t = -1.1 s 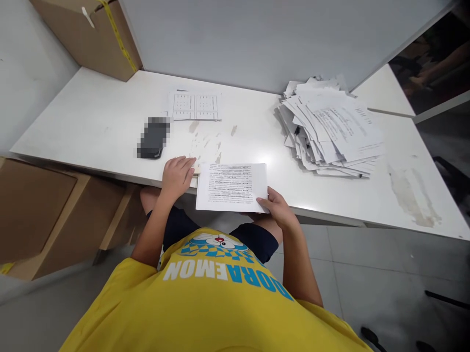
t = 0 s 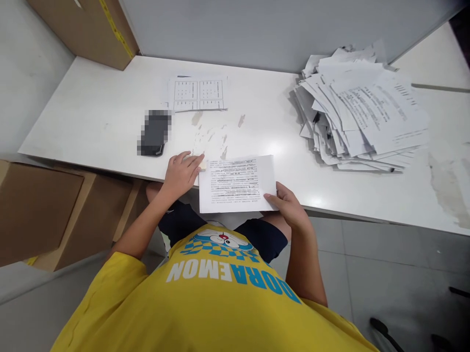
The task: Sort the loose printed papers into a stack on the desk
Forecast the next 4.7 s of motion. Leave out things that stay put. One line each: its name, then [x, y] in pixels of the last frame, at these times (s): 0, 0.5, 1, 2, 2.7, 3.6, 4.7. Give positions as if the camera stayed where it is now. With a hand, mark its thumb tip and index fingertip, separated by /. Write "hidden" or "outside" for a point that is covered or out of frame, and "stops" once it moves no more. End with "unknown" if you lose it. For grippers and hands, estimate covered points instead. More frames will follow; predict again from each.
folded papers with dense text: [237, 184] [256, 173] [203, 75] [193, 82] stops
folded printed sheets with uneven edges: [378, 108] [378, 108] [378, 108] [382, 88] [390, 99] [266, 145] [255, 153]
left hand: [199, 168]/[204, 155] [197, 168]/[201, 154] [195, 167]/[199, 155] [193, 162]/[195, 150] [192, 164]/[194, 151] [245, 156]/[240, 149] unknown
right hand: [265, 193]/[261, 185] [288, 183]/[286, 178] [218, 89]/[215, 84] [346, 113]/[366, 104] [384, 124]/[373, 122] [289, 144]/[295, 129] [274, 146]/[268, 149]

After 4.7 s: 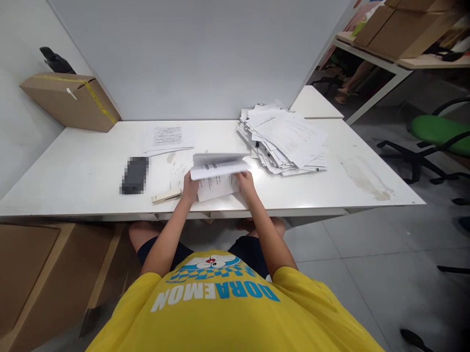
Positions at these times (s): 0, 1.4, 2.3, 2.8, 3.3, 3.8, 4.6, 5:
folded printed sheets with uneven edges: [218, 176] [211, 202] [217, 203] [216, 205] [219, 153] [166, 138] stops
right hand: [233, 169]/[231, 173] [210, 208]/[210, 206] [212, 213]/[210, 215] [209, 214]/[210, 211] [215, 171]/[215, 166] [154, 147]/[160, 152] [262, 146]/[274, 136] [281, 147]/[283, 147]

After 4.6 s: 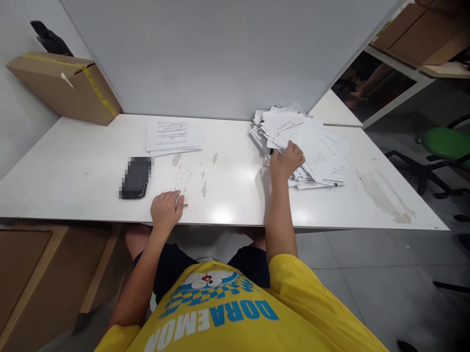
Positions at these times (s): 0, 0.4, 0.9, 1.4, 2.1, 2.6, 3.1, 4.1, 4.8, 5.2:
folded papers with sparse text: [317, 149] [318, 149] [367, 135] [252, 189] [234, 196] [240, 200] [232, 227] [230, 218] [226, 220] [229, 217]
left hand: [181, 196]/[181, 193] [181, 197]/[181, 195] [186, 205]/[189, 194] [225, 197]/[223, 185] [217, 204]/[218, 188] [215, 201]/[217, 191] [210, 226]/[211, 222] [184, 213]/[185, 196] stops
right hand: [277, 153]/[290, 143] [298, 155]/[299, 155] [357, 176]/[343, 182] [262, 207]/[260, 215] [254, 192]/[258, 177] [261, 199]/[265, 189] [257, 222]/[258, 215] [255, 219]/[256, 212] stops

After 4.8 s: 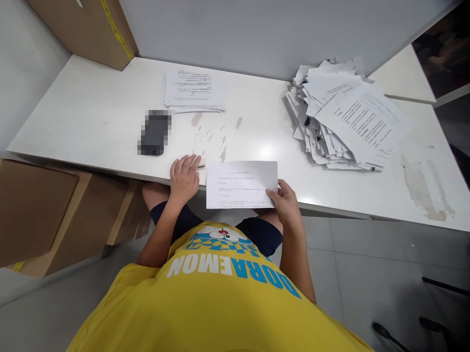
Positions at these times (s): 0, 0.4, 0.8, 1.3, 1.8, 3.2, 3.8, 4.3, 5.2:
folded papers with sparse text: [242, 185] [245, 182] [236, 178] [236, 177] [256, 158] [191, 90] [195, 91] stops
folded papers with printed form: [364, 119] [364, 119] [364, 119] [364, 119] [364, 119] [364, 119] [354, 118] [332, 124] [244, 183]
cream stapler: [189, 165] [190, 166] [190, 164] [191, 166] [190, 168] [187, 177] stops
left hand: [197, 173]/[200, 157] [197, 173]/[200, 157] [196, 173]/[201, 158] [194, 174]/[203, 160] [194, 174]/[198, 160] [193, 180]/[199, 169] [192, 179]/[198, 167] stops
right hand: [266, 189]/[267, 184] [267, 187]/[270, 182] [261, 182]/[262, 178] [261, 182]/[261, 175] [282, 166]/[284, 159] [212, 92]/[219, 81] [327, 133]/[364, 124] [318, 150]/[339, 132] [244, 194]/[248, 184]

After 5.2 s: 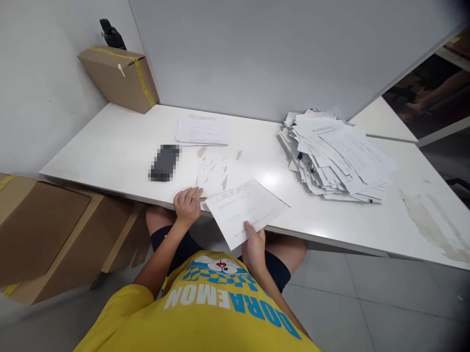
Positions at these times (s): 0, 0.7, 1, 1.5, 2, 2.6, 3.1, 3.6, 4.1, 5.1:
folded papers with printed form: [246, 210] [248, 210] [256, 208] [244, 208] [248, 210] [240, 207] [245, 208] [246, 204] [243, 207] [203, 130]
right hand: [247, 221]/[251, 212] [246, 222]/[249, 214] [249, 222]/[253, 213] [241, 220]/[245, 210] [245, 222]/[249, 213] [239, 219]/[240, 211] [239, 219]/[239, 212] [238, 221]/[237, 212] [235, 220]/[236, 211] [197, 135]/[199, 132]

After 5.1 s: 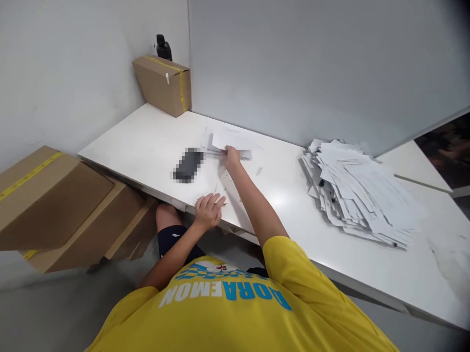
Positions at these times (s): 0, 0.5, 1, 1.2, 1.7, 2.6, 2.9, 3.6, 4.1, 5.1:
bunch of white printed sheets: [382, 191] [382, 191] [394, 187] [393, 185] [385, 177] [327, 204] [295, 228] [291, 238] [288, 234] [340, 213]
left hand: [220, 210]/[225, 198] [221, 204]/[223, 193] [220, 202]/[222, 191] [220, 203]/[221, 192] [219, 204]/[221, 193] [221, 219]/[225, 214] [240, 242]/[247, 248] [250, 227]/[249, 223] [250, 230]/[245, 223] [262, 203]/[258, 193]
right hand: [225, 144]/[227, 141] [313, 177]/[329, 165] [380, 204]/[387, 200] [376, 203]/[388, 197] [373, 190]/[399, 189] [334, 229]/[330, 206] [303, 261]/[304, 238] [275, 266]/[270, 241] [316, 263]/[320, 261] [325, 232]/[327, 229]

